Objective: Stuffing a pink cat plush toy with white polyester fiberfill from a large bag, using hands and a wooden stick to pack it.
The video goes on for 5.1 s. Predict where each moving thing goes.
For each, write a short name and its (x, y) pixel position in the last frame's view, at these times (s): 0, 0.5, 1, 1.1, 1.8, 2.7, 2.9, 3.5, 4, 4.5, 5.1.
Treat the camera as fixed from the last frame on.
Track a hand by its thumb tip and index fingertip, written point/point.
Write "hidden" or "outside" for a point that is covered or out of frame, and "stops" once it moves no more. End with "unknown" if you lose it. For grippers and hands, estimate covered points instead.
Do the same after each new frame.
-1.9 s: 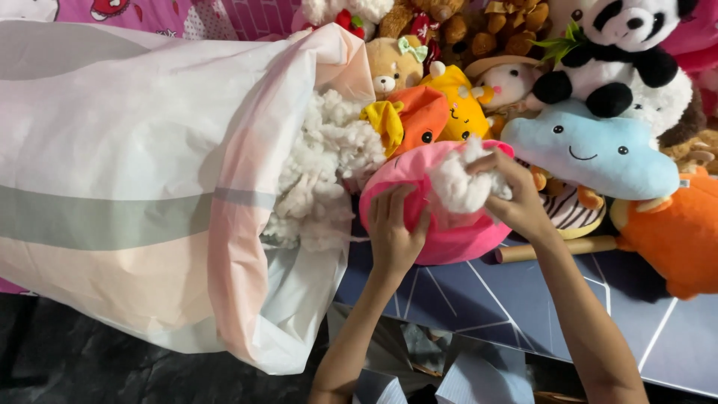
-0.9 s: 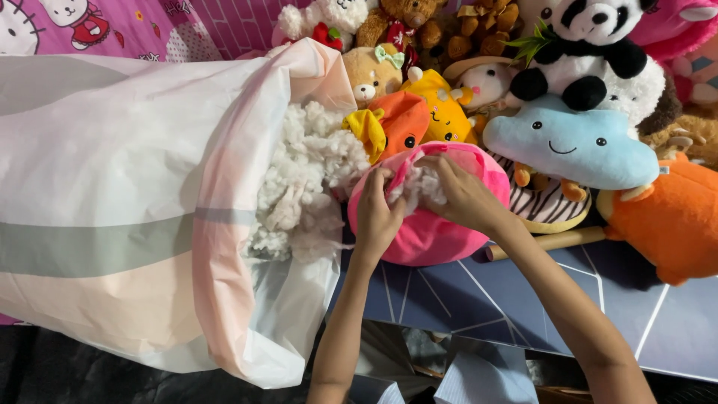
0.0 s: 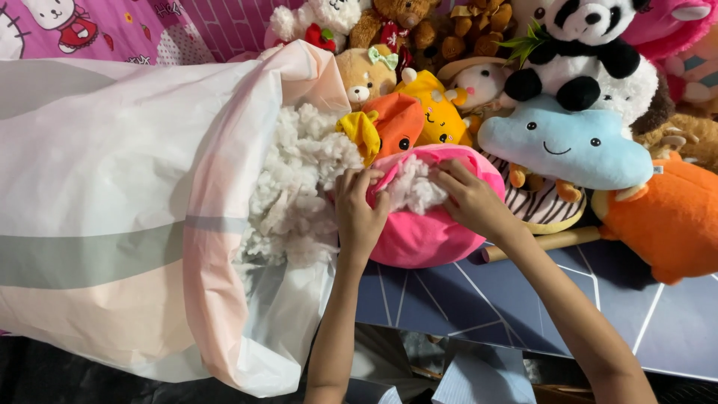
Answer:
wooden stick: (543, 244) (543, 244) (543, 244) (543, 244) (530, 247) (468, 180) (439, 181) (473, 178) (433, 199) (449, 188) (445, 190)
clump of white fiberfill: (415, 186) (423, 188) (417, 196) (426, 195) (436, 189) hidden hidden hidden hidden hidden hidden
left hand: (379, 193)/(380, 178) (398, 174)/(401, 154) (410, 177)/(421, 167) (411, 180)/(421, 171) (409, 178)/(423, 169) (394, 183)/(411, 171) (396, 183)/(410, 175) (395, 181)/(410, 180) (388, 185)/(405, 178) (393, 186)/(409, 191) (402, 182)/(416, 180)
right hand: (447, 195)/(428, 178) (433, 205)/(431, 164) (417, 189)/(419, 174) (428, 195)/(433, 170) (491, 271)/(482, 248) (552, 162)/(497, 185) (476, 167)/(451, 187) (549, 158)/(510, 180) (461, 196)/(438, 212) (499, 173)/(479, 199) (480, 192)/(456, 203)

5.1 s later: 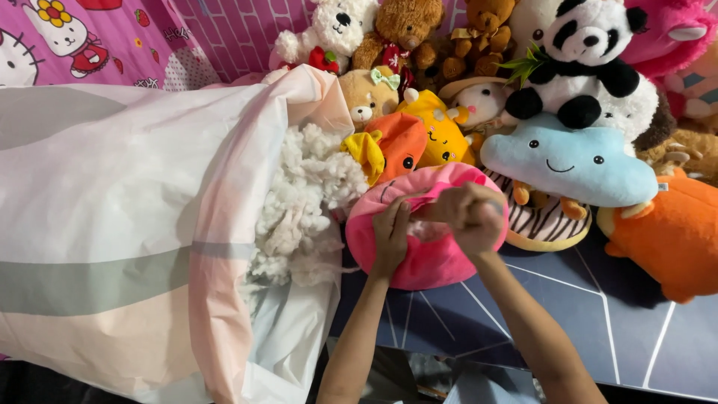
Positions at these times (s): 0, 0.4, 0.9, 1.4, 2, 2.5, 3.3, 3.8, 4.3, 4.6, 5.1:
wooden stick: (451, 210) (472, 214) (451, 207) (445, 214) (443, 216) (456, 216) (485, 204) (484, 197) (476, 196) (465, 197) (467, 195)
left hand: (407, 200)/(421, 198) (413, 197)/(431, 200) (411, 200)/(421, 213) (411, 200)/(428, 203) (400, 199)/(416, 203) (425, 201)/(442, 200) (415, 199)/(422, 218) (408, 202)/(414, 221) (400, 201)/(413, 214) (399, 198)/(415, 205) (402, 200)/(414, 213)
right hand: (486, 213)/(463, 222) (534, 211)/(500, 222) (475, 195)/(456, 205) (464, 207)/(446, 219) (473, 200)/(451, 215) (467, 201)/(458, 222) (494, 204)/(477, 216) (502, 190)/(479, 201) (486, 195)/(479, 206) (483, 190)/(463, 202) (493, 184)/(468, 197)

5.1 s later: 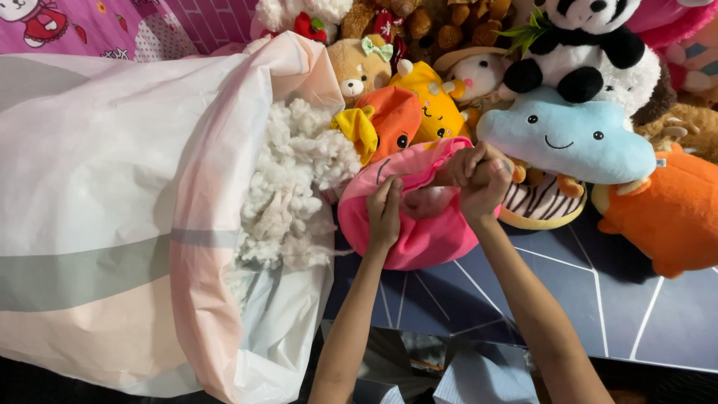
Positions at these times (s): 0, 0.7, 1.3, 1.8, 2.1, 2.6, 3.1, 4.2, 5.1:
wooden stick: (468, 173) (461, 180) (472, 185) (472, 177) (494, 190) (467, 193) (449, 197) (452, 190) (492, 189)
left hand: (397, 179)/(410, 193) (399, 179)/(414, 186) (403, 177)/(419, 179) (404, 178)/(417, 192) (405, 177)/(423, 180) (405, 180)/(425, 182) (408, 177)/(426, 179) stops
right hand: (495, 161)/(467, 175) (497, 173)/(467, 187) (482, 170)/(466, 190) (503, 157)/(478, 179) (564, 177)/(521, 198) (516, 174)/(485, 193) (481, 183)/(459, 200) (481, 179)/(458, 193) (556, 182)/(517, 196)

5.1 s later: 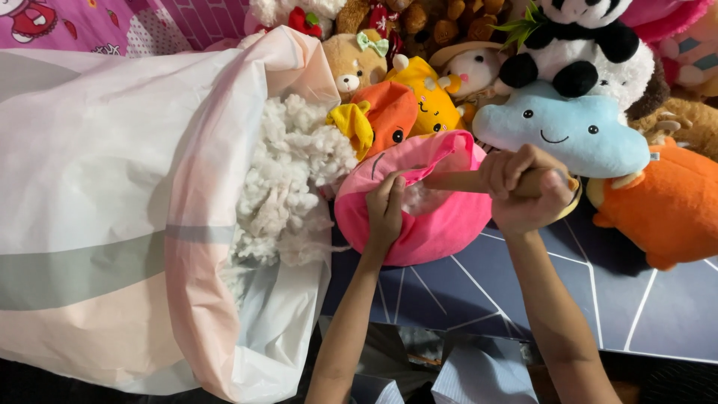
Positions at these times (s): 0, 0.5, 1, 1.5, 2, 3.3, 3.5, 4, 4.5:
wooden stick: (489, 182) (476, 175) (451, 185) (441, 192) (447, 191) (459, 173) (475, 177) (474, 175) (483, 169)
left hand: (401, 172)/(419, 170) (402, 170)/(421, 173) (407, 171)/(419, 181) (403, 173)/(419, 174) (401, 172)/(419, 169) (402, 174)/(419, 174) (402, 173)/(420, 172) (400, 171)/(412, 188) (400, 172)/(412, 188)
right hand: (553, 173)/(514, 188) (511, 154)/(487, 176) (474, 160)/(456, 183) (464, 177)/(445, 195) (491, 177)/(461, 195) (488, 156)/(465, 173) (531, 160)/(497, 176) (481, 172)/(462, 181) (485, 170)/(468, 179)

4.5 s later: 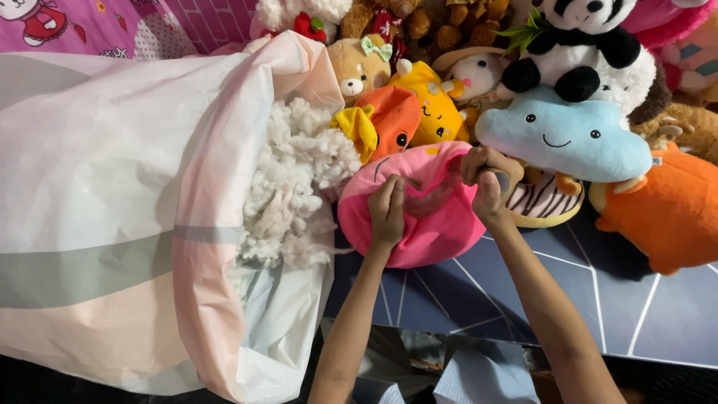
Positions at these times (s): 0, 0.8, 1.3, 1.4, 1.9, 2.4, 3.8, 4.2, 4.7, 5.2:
wooden stick: (485, 173) (513, 182) (491, 180) (499, 185) (493, 193) (467, 194) (455, 194) (482, 188) (471, 195) (467, 187)
right hand: (487, 174)/(470, 183) (563, 170)/(533, 188) (519, 159)/(495, 181) (548, 165)/(513, 187) (541, 174)/(508, 194) (484, 170)/(465, 196) (508, 168)/(478, 188) (563, 165)/(524, 185) (544, 177)/(503, 194) (541, 163)/(506, 180)

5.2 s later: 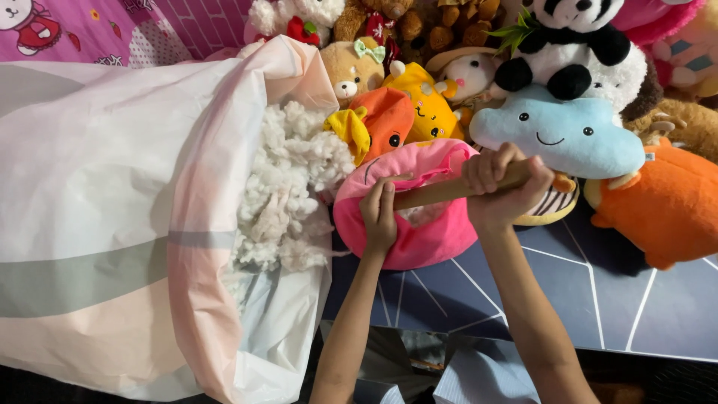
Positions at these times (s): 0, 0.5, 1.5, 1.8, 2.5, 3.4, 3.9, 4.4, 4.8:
wooden stick: (462, 187) (452, 193) (454, 191) (459, 193) (477, 196) (454, 195) (472, 187) (502, 180) (485, 183)
left hand: (390, 180)/(410, 180) (390, 179)/(410, 181) (391, 180)/(412, 184) (390, 181)/(411, 185) (386, 182)/(408, 185) (381, 183)/(396, 197) stops
right hand: (535, 162)/(501, 180) (506, 164)/(477, 187) (494, 186)/(469, 198) (494, 183)/(473, 195) (534, 195)/(503, 211) (466, 187)/(451, 201) (499, 188)/(480, 208) (573, 181)/(535, 191) (528, 176)/(499, 188)

